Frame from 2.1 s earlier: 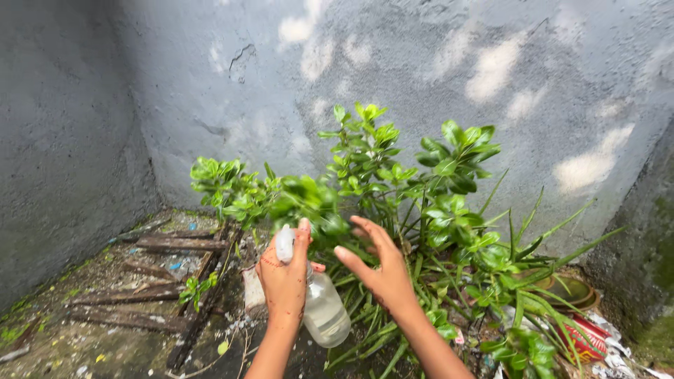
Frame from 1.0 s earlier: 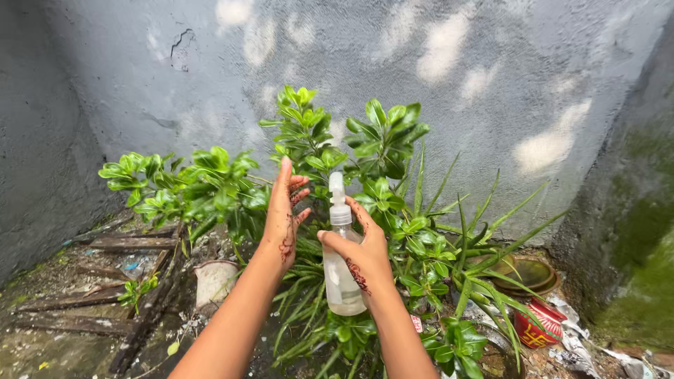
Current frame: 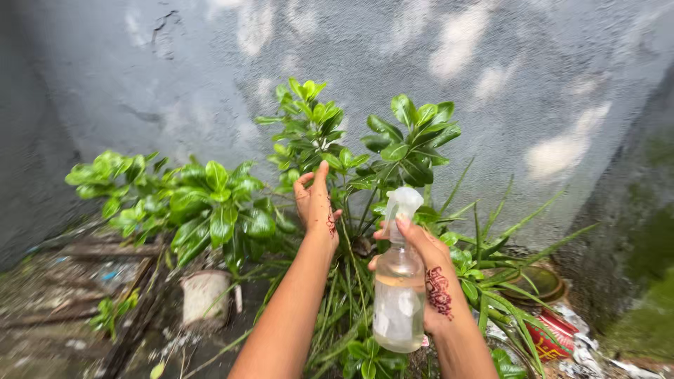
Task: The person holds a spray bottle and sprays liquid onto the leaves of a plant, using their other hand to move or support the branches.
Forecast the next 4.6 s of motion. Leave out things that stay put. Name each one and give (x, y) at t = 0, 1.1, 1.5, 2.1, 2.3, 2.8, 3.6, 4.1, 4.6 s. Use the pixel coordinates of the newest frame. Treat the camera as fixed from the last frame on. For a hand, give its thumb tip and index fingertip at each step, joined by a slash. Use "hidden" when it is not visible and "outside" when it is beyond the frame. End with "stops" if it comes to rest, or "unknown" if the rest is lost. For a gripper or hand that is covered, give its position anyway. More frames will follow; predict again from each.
clear plastic spray bottle: (400, 282) (376, 293) (376, 306) (374, 308) (375, 310) (383, 310) (368, 310) stops
left hand: (324, 165)/(317, 179) (302, 227)/(313, 223) (277, 215)/(312, 210) (272, 213)/(312, 206) (274, 212)/(313, 205) (275, 215)/(314, 209) (285, 219)/(324, 214) stops
right hand: (407, 221)/(387, 228) (361, 240)/(358, 242) (348, 260)/(348, 265) (345, 259)/(347, 259) (345, 262)/(349, 265) (355, 258)/(359, 265) (342, 257)/(337, 264) (345, 261)/(338, 266) (353, 256)/(343, 256)

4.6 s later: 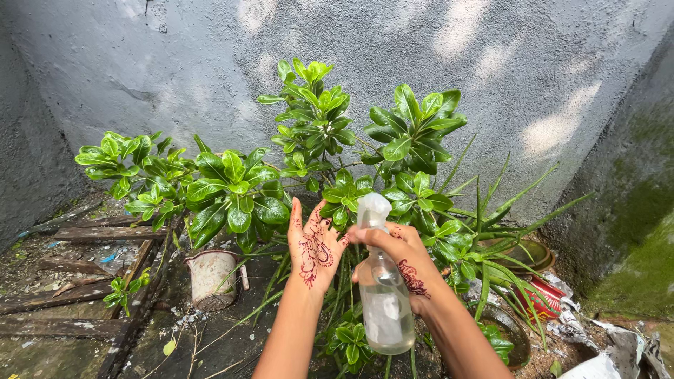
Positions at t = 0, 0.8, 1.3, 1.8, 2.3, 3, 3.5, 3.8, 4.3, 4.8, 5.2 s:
clear plastic spray bottle: (383, 284) (397, 286) (401, 290) (394, 289) (383, 287) (327, 211) (233, 141) (217, 173) (220, 189) (235, 216) (227, 215)
left hand: (292, 200)/(331, 194) (285, 199)/(321, 193) (284, 197)/(321, 190) (285, 198)/(322, 191) (288, 194)/(328, 186) (161, 91)/(215, 95) (78, 118)/(97, 128) (112, 153)/(115, 161) (151, 151)/(158, 158) (140, 155)/(157, 158) (144, 147)/(154, 153)
right hand: (367, 235)/(354, 236) (373, 239)/(373, 246) (380, 245)/(373, 248) (372, 242)/(364, 243) (358, 235)/(354, 246) (294, 152)/(284, 146) (167, 79)/(170, 90) (150, 125)/(162, 141) (168, 147)/(174, 156) (185, 176)/(188, 184) (180, 176)/(184, 177)

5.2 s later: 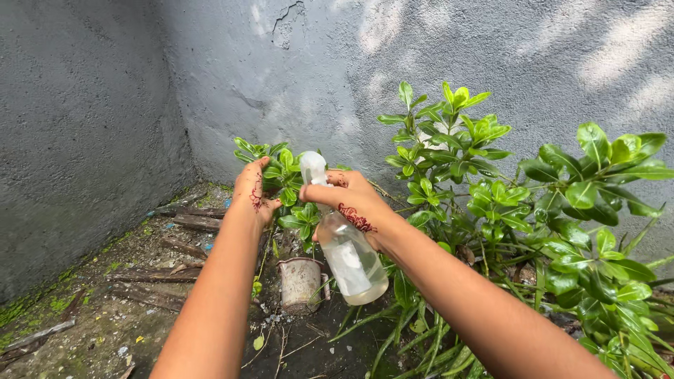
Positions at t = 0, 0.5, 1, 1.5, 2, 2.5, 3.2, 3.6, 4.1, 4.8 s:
clear plastic spray bottle: (343, 240) (348, 243) (348, 256) (353, 265) (341, 256) (347, 259) (377, 290) (379, 299) (380, 307) (378, 311)
left hand: (266, 157)/(270, 162) (268, 159)/(272, 163) (266, 168)/(273, 171) (261, 168)/(267, 172) (266, 175)/(278, 178) (259, 176)/(269, 179) (291, 203)/(299, 208) (289, 206)/(307, 205) (287, 202)/(306, 201) (282, 202)/(302, 198)
right hand: (309, 196)/(310, 196) (317, 197)/(316, 199) (312, 207)/(315, 214) (318, 218)/(317, 225) (308, 213)/(307, 219) (313, 212)/(315, 222) (340, 240)/(340, 250) (339, 252)/(336, 258) (338, 260)/(340, 262) (338, 261)/(342, 263)

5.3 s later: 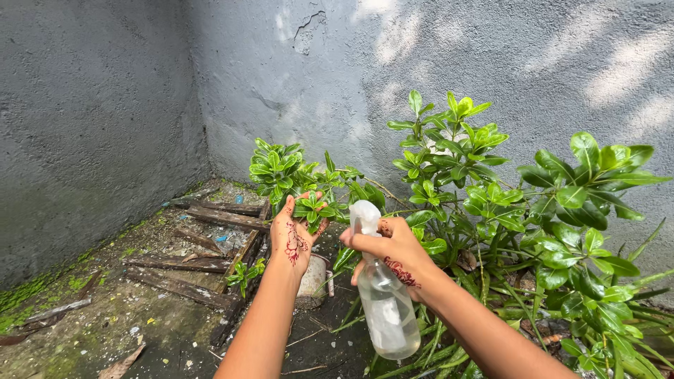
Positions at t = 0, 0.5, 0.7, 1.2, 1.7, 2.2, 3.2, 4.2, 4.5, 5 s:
clear plastic spray bottle: (383, 292) (388, 286) (385, 285) (381, 293) (373, 292) (373, 298) (367, 291) (368, 312) (367, 308) (406, 286)
left hand: (288, 197)/(307, 195) (285, 199)/(302, 196) (286, 198)/(304, 194) (285, 198)/(304, 193) (285, 197)/(304, 195) (271, 192)/(308, 193) (266, 196)/(303, 197) (270, 205)/(302, 204) (269, 207)/(298, 205) (293, 232)/(316, 233)
right hand: (352, 242)/(349, 244) (354, 234)/(354, 243) (354, 236)/(355, 241) (351, 246)/(342, 248) (336, 237)/(341, 246) (333, 247)/(338, 252) (352, 226)/(350, 235) (338, 255)/(338, 265) (340, 250)/(338, 256) (391, 221)/(388, 222)

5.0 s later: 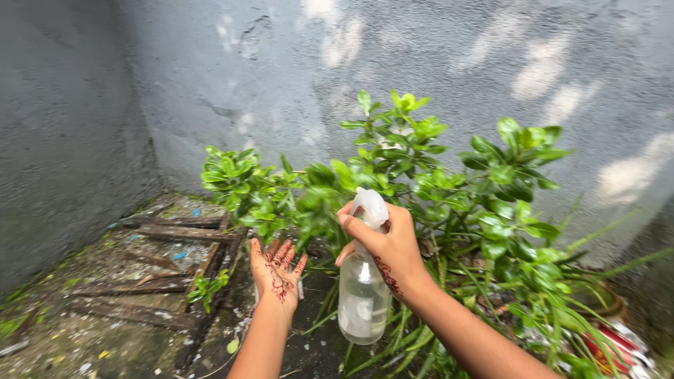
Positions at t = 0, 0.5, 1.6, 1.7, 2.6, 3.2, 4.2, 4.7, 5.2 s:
clear plastic spray bottle: (364, 278) (470, 286) outside outside outside (594, 363) (601, 364) (609, 372) (609, 372)
left hand: (252, 241)/(276, 240) (397, 244)/(426, 257) (590, 333)/(601, 354) (567, 332)/(567, 347) (511, 305)/(508, 315) (493, 296)/(492, 299) (503, 315)/(500, 315) (513, 313)/(510, 314) (509, 315)/(515, 313)
right hand: (345, 218)/(343, 220) (462, 217)/(461, 219) outside outside/(673, 337) (585, 328)/(562, 336) (587, 308)/(559, 311) (594, 308)/(575, 313) (594, 309)/(577, 318) (593, 311)/(578, 323)

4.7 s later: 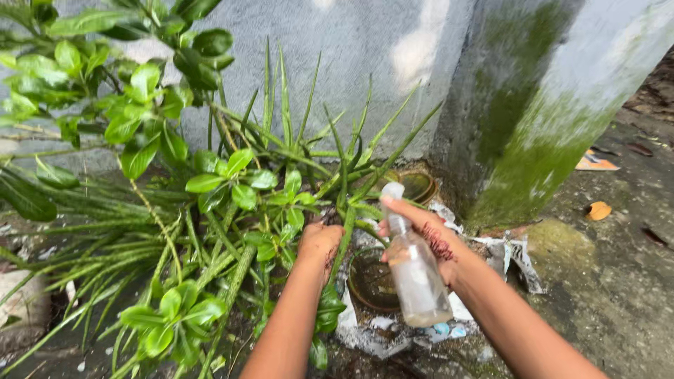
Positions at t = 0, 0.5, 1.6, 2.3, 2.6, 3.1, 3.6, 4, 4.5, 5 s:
clear plastic spray bottle: (413, 264) (414, 263) (405, 279) (398, 297) (401, 306) (408, 331) (405, 337) (411, 337) (407, 302) (400, 279)
left hand: (344, 229)/(342, 231) (339, 233)/(346, 229) (332, 261)/(331, 241) (330, 261)/(334, 240) (330, 261)/(336, 239) (338, 269)/(341, 248) (336, 272)/(341, 257) (337, 266)/(339, 252) (339, 265)/(341, 248) (343, 252)/(343, 233)
right hand: (389, 199)/(382, 215) (390, 201)/(385, 220) (382, 211)/(372, 233) (366, 229)/(361, 257) (363, 242)/(362, 270) (364, 296)/(364, 310) (358, 294)/(358, 315) (362, 305)/(373, 327) (376, 245)/(372, 265) (382, 216)/(378, 240)

